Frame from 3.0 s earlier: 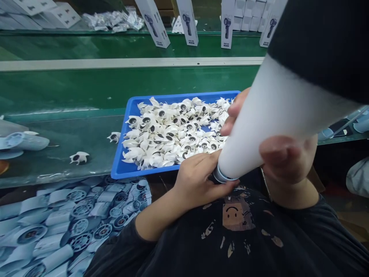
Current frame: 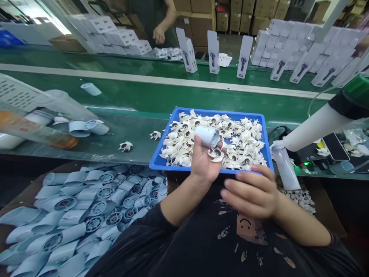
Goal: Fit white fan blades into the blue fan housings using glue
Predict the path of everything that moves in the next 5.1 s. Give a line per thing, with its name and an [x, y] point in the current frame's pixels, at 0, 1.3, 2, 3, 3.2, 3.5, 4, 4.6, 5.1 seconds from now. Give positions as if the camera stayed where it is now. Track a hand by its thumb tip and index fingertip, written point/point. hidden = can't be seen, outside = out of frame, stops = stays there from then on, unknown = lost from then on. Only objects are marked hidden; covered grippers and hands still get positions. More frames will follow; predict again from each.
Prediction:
light blue fan housing: [206, 137] [219, 168] [222, 168] [229, 167] [225, 176] [226, 180] [227, 190] [219, 176] [34, 111]
white fan blade: [216, 155] [228, 170] [224, 167] hidden hidden hidden hidden hidden hidden
left hand: [196, 129]/[212, 136] [224, 174]/[228, 156] [230, 179]/[229, 153] [234, 175]/[235, 156] [235, 190]/[235, 174] [235, 189]/[236, 170] [232, 200]/[231, 184] [221, 185]/[223, 164] [49, 105]/[3, 91]
right hand: [227, 193]/[222, 191] [236, 176]/[228, 169] [229, 193]/[229, 174] [234, 166]/[233, 168] [232, 176]/[229, 177] [230, 175]/[230, 179] [231, 188]/[230, 188] [230, 177]/[226, 175] [244, 179]/[239, 173]

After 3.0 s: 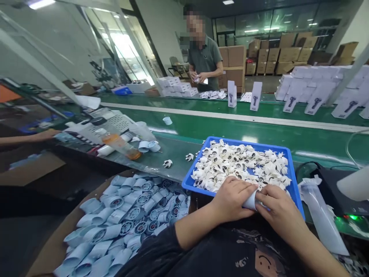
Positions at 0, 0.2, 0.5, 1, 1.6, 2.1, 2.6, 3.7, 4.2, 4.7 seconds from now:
light blue fan housing: [251, 200] [247, 210] [247, 215] [248, 227] [240, 209] [132, 139] [180, 137] [216, 188] [208, 193] [218, 201]
left hand: [256, 211]/[258, 189] [256, 229]/[257, 210] [257, 229]/[259, 206] [253, 242]/[252, 220] [242, 220]/[245, 195] [141, 136]/[124, 127] [183, 139]/[181, 132] [220, 206]/[217, 178] [212, 211]/[208, 182] [227, 215]/[227, 187]
right hand: [256, 200]/[256, 202] [254, 212]/[251, 212] [253, 211]/[251, 214] [253, 226]/[252, 226] [252, 213]/[248, 208] [268, 218]/[262, 210] [267, 225]/[261, 217] [255, 172]/[259, 166] [261, 166]/[264, 164] [225, 206]/[223, 199]

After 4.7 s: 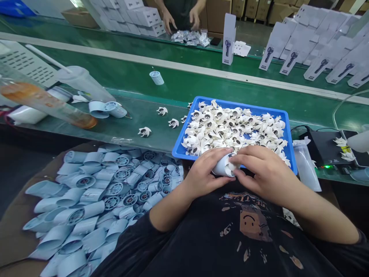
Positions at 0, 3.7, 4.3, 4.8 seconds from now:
light blue fan housing: [224, 165] [248, 150] [258, 160] [275, 153]
white fan blade: [232, 164] [249, 150] [259, 160] [252, 160]
left hand: [234, 177]/[234, 151] [256, 164]/[256, 142] [270, 174]/[270, 154] [239, 132]/[253, 130]
right hand: [234, 169]/[230, 164] [320, 186]/[342, 151] [301, 183]/[279, 164] [266, 168]/[263, 153]

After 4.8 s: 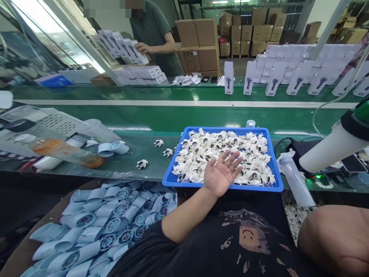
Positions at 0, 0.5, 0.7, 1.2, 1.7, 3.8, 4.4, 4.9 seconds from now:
white glue dispenser with green cap: [340, 140] [340, 140] [340, 140] [340, 140] [348, 146] [332, 138] stops
light blue fan housing: [250, 171] [265, 161] [251, 165] [222, 173] [246, 186] hidden [237, 188] [223, 182]
white fan blade: [233, 180] [229, 181] [232, 175] hidden hidden [239, 161] [251, 171] [250, 176]
left hand: [217, 155]/[234, 150] [221, 157]/[238, 157] [242, 180]/[239, 157] [226, 180]/[226, 158] [249, 198]/[252, 173] unknown
right hand: [245, 186]/[242, 171] [277, 163]/[273, 145] [261, 158]/[242, 160] [332, 145]/[357, 132] [365, 156]/[310, 122] [236, 168]/[238, 159] [245, 172]/[248, 165] [252, 176]/[246, 175]

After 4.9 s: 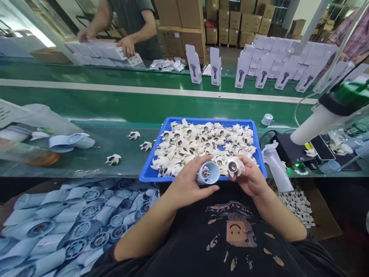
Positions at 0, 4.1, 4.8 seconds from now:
white glue dispenser with green cap: [324, 115] [305, 159] [299, 136]
light blue fan housing: [208, 174] [293, 120] [293, 120]
light blue fan housing: hidden [179, 167] [240, 191]
left hand: [214, 183]/[212, 158] [182, 171]/[181, 149] [258, 199]/[248, 185]
right hand: [237, 166]/[232, 165] [329, 154]/[305, 122] [326, 148]/[270, 138]

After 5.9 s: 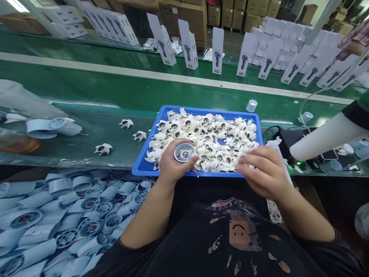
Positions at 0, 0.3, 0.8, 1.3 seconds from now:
light blue fan housing: [184, 153] [187, 153] [180, 148] [200, 169]
left hand: [199, 155]/[190, 144] [200, 156]/[192, 144] [194, 155]/[179, 137] [211, 175]/[210, 155]
right hand: [238, 170]/[228, 170] [228, 144]/[223, 148] [221, 143]/[218, 143] [208, 169]/[203, 164]

